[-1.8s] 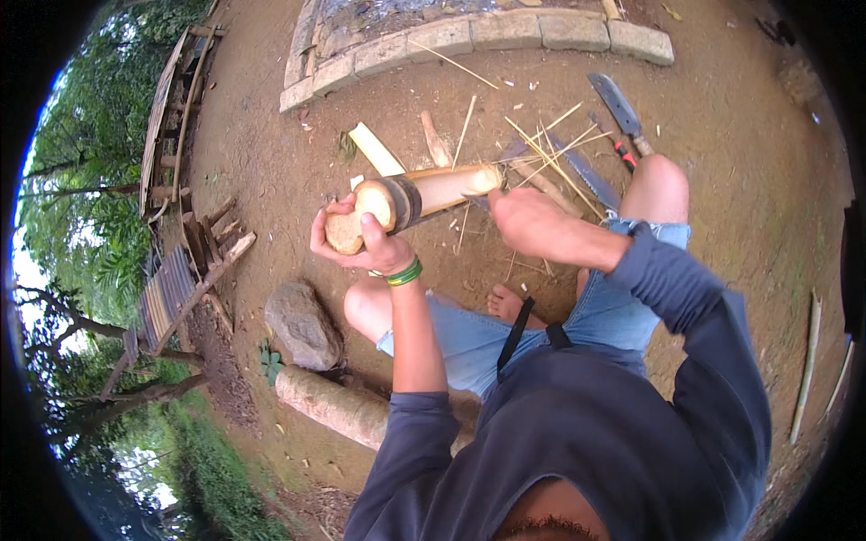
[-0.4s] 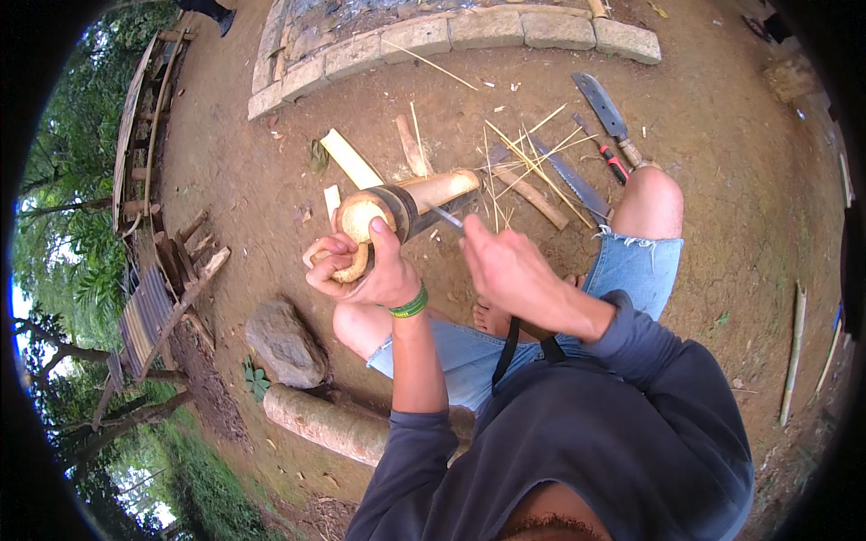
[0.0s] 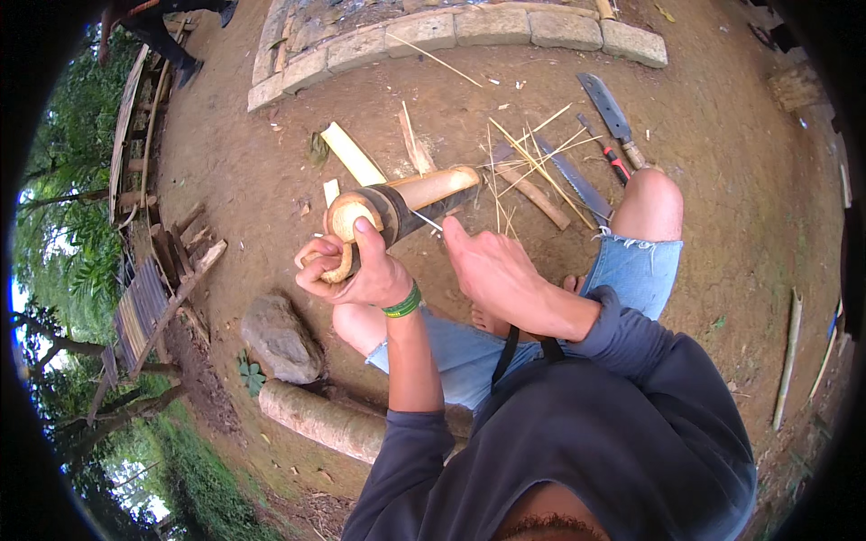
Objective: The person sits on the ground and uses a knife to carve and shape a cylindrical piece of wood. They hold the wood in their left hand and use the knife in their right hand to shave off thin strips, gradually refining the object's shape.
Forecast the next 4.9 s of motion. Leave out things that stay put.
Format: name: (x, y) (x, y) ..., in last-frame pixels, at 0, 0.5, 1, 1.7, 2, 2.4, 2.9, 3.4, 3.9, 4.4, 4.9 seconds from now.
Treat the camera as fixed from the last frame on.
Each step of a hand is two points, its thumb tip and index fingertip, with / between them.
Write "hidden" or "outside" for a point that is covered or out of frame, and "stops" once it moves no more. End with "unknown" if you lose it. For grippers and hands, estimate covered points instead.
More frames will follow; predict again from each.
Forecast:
carved bamboo tube: (394, 207) (412, 215) (393, 216) (392, 217) (414, 211) (413, 210) (417, 215) (409, 218) (403, 225) (430, 229) (426, 216)
small carving knife: (436, 226) (457, 226) (440, 220) (432, 216) (491, 203) (477, 225) (499, 208) (476, 246) (456, 241) (485, 238) (494, 196)
left hand: (358, 218)/(333, 261) (392, 226)/(360, 266) (356, 228)/(332, 268) (366, 221)/(337, 262) (392, 224)/(358, 259) (396, 219)/(352, 255) (409, 237)/(363, 270) (399, 240)/(356, 281) (388, 253)/(344, 290) (442, 262)/(387, 290) (434, 268)/(376, 291)
right hand: (467, 256)/(464, 241) (484, 253)/(489, 243) (468, 247)/(466, 232) (463, 240)/(460, 227) (498, 235)/(498, 227) (489, 245)/(501, 242) (511, 240)/(510, 234) (488, 261)/(499, 250) (483, 270)/(480, 252) (508, 260)/(507, 246) (507, 208)/(503, 200)

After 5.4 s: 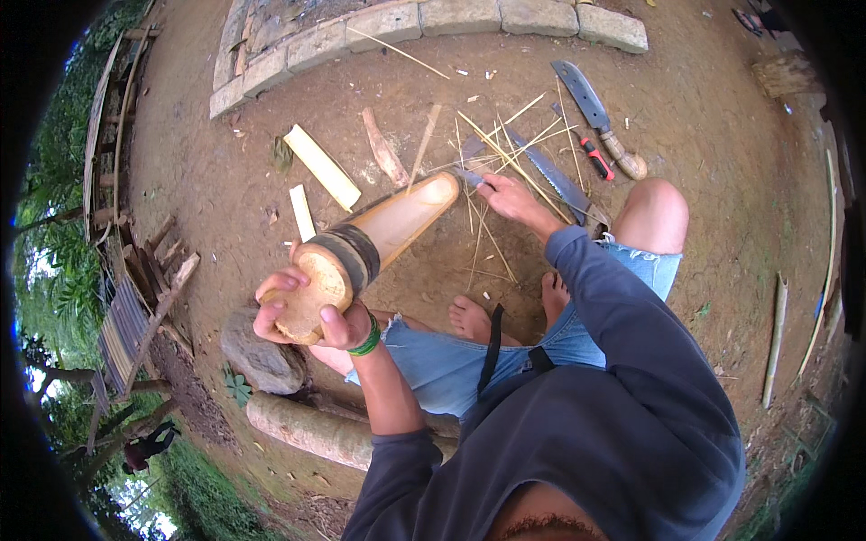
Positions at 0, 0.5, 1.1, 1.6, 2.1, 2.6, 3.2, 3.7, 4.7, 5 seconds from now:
carved bamboo tube: (359, 250) (378, 246) (356, 257) (364, 255) (352, 269) (372, 254) (386, 242) (377, 229) (394, 248) (410, 243)
small carving knife: (478, 181) (482, 208) (480, 205) (462, 203) (471, 204) (440, 253) (476, 226) (466, 231) (470, 205) (474, 200)
left hand: (326, 302)/(276, 306) (353, 328)/(278, 298) (326, 329)/(251, 291) (332, 316)/(255, 265) (304, 321)/(250, 290) (321, 286)/(273, 291) (353, 254)/(288, 258) (330, 243)/(270, 243) (363, 295)/(287, 273) (381, 287)/(297, 266)
right hand: (484, 183)/(487, 183) (483, 213)/(487, 211) (476, 210)/(484, 214) (463, 209)/(466, 206) (476, 213)/(478, 206) (456, 269)/(460, 263) (498, 241)/(498, 234) (490, 243)/(490, 238) (476, 206)/(485, 214) (477, 208)/(483, 205)

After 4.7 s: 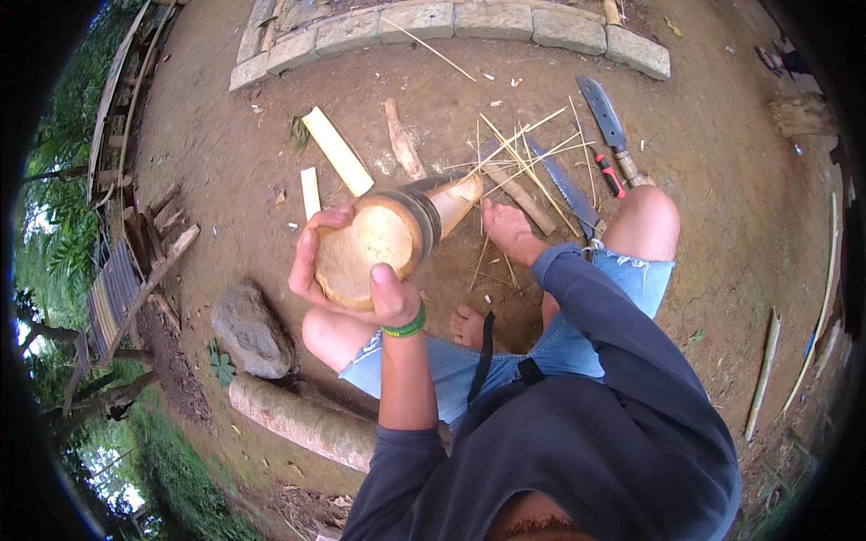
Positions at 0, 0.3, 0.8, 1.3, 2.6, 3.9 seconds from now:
carved bamboo tube: (418, 223) (436, 219) (402, 219) (381, 207) (407, 227) (376, 211)
small carving knife: (480, 206) (484, 201) (494, 199) (484, 215) (462, 262) (464, 259)
left hand: (382, 267)/(302, 237) (402, 260)/(315, 230) (343, 251)/(280, 216) (318, 267)/(255, 218) (353, 264)/(279, 220) (317, 227)/(261, 186)
right hand: (486, 207)/(494, 216) (487, 209)/(492, 207) (499, 208)/(502, 202) (486, 217)/(494, 223) (470, 262)/(471, 277) (462, 246)/(471, 273)

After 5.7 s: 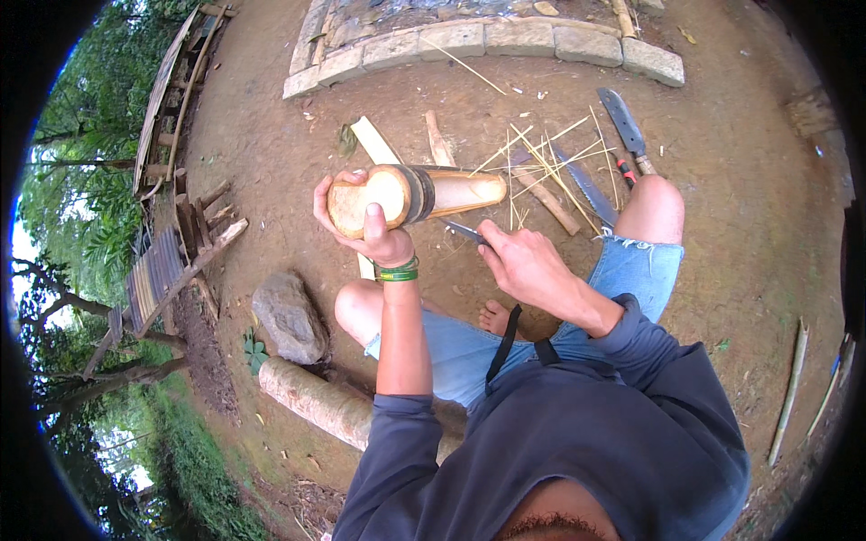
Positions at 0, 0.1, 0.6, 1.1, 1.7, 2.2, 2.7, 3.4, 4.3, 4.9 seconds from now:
carved bamboo tube: (418, 193) (418, 191) (427, 192) (451, 180) (399, 181) (396, 177) (441, 159) (419, 191) (408, 193) (407, 185)
small carving knife: (472, 235) (473, 231) (496, 201) (514, 200) (513, 208) (515, 222) (503, 222) (462, 230) (487, 217) (505, 209)
left hand: (371, 204)/(321, 181) (374, 200)/(324, 177) (390, 203)/(335, 178) (428, 201)/(367, 170) (346, 196)/(311, 164) (356, 217)/(330, 168) (395, 165)/(354, 134) (379, 199)/(337, 203) (390, 223)/(345, 241) (396, 226)/(349, 239)
right hand: (488, 250)/(492, 239) (489, 250)/(493, 238) (506, 211)/(504, 202) (513, 209)/(515, 206) (514, 203)/(520, 207) (514, 221)/(522, 232) (503, 212)/(502, 227) (472, 245)/(480, 241) (500, 241)/(502, 229) (518, 225)/(519, 220)

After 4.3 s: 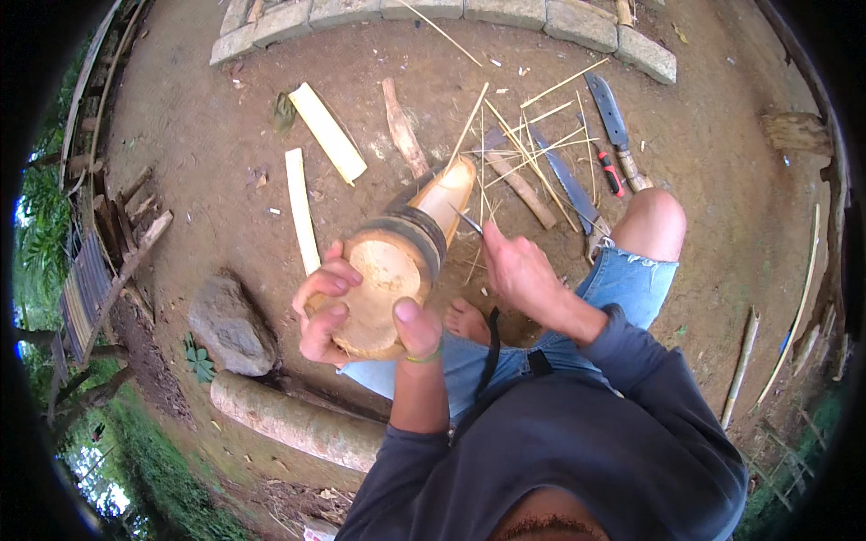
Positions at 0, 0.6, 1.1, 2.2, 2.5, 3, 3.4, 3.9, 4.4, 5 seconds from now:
carved bamboo tube: (417, 237) (413, 224) (436, 200) (431, 218) (430, 227) (438, 224) (439, 235) (451, 188) (433, 206) (420, 207)
small carving knife: (475, 226) (480, 203) (481, 177) (474, 251) (481, 207) (477, 234) (485, 210) (508, 171) (469, 213) (481, 182)
left hand: (400, 293)/(323, 310) (408, 297)/(333, 313) (409, 222)/(342, 265) (418, 275)/(349, 305) (424, 298)/(349, 322) (438, 281)/(355, 306) (436, 307)/(368, 330) (453, 208)/(362, 260) (408, 237)/(350, 289) (405, 232)/(344, 287)
right hand: (490, 255)/(493, 241) (495, 222)/(495, 216) (487, 200)/(491, 198) (489, 277)/(496, 264) (492, 223)/(497, 219) (492, 255)/(499, 249) (501, 228)/(500, 219) (504, 185)/(505, 178) (480, 246)/(486, 234) (491, 201)/(493, 197)

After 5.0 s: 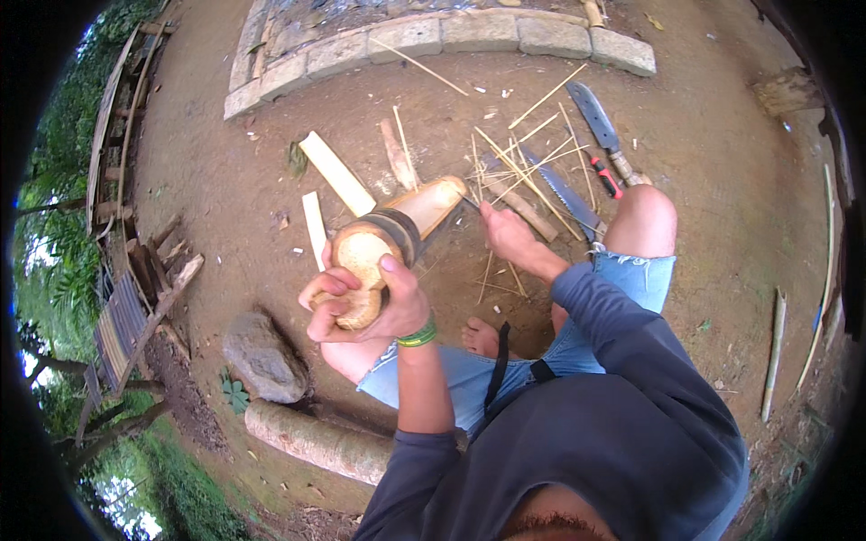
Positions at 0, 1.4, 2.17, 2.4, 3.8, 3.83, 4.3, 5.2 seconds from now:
carved bamboo tube: (392, 233) (379, 244) (370, 247) (366, 245) (382, 256) (382, 255) (379, 254) (395, 252)
small carving knife: (476, 207) (477, 208) (461, 207) (471, 201) (468, 221) (469, 222) (469, 214) (461, 199)
left hand: (381, 253)/(338, 301) (363, 272)/(322, 311) (340, 262)/(309, 305) (337, 263)/(305, 304) (361, 277)/(327, 313) (362, 277)/(328, 312) (362, 277)/(324, 315) (359, 261)/(330, 302)
right hand: (488, 223)/(489, 219) (482, 216)/(488, 213) (467, 206)/(472, 225) (473, 200)/(477, 218) (473, 223)/(482, 246) (474, 224)/(482, 246) (472, 214)/(477, 233) (464, 196)/(462, 207)

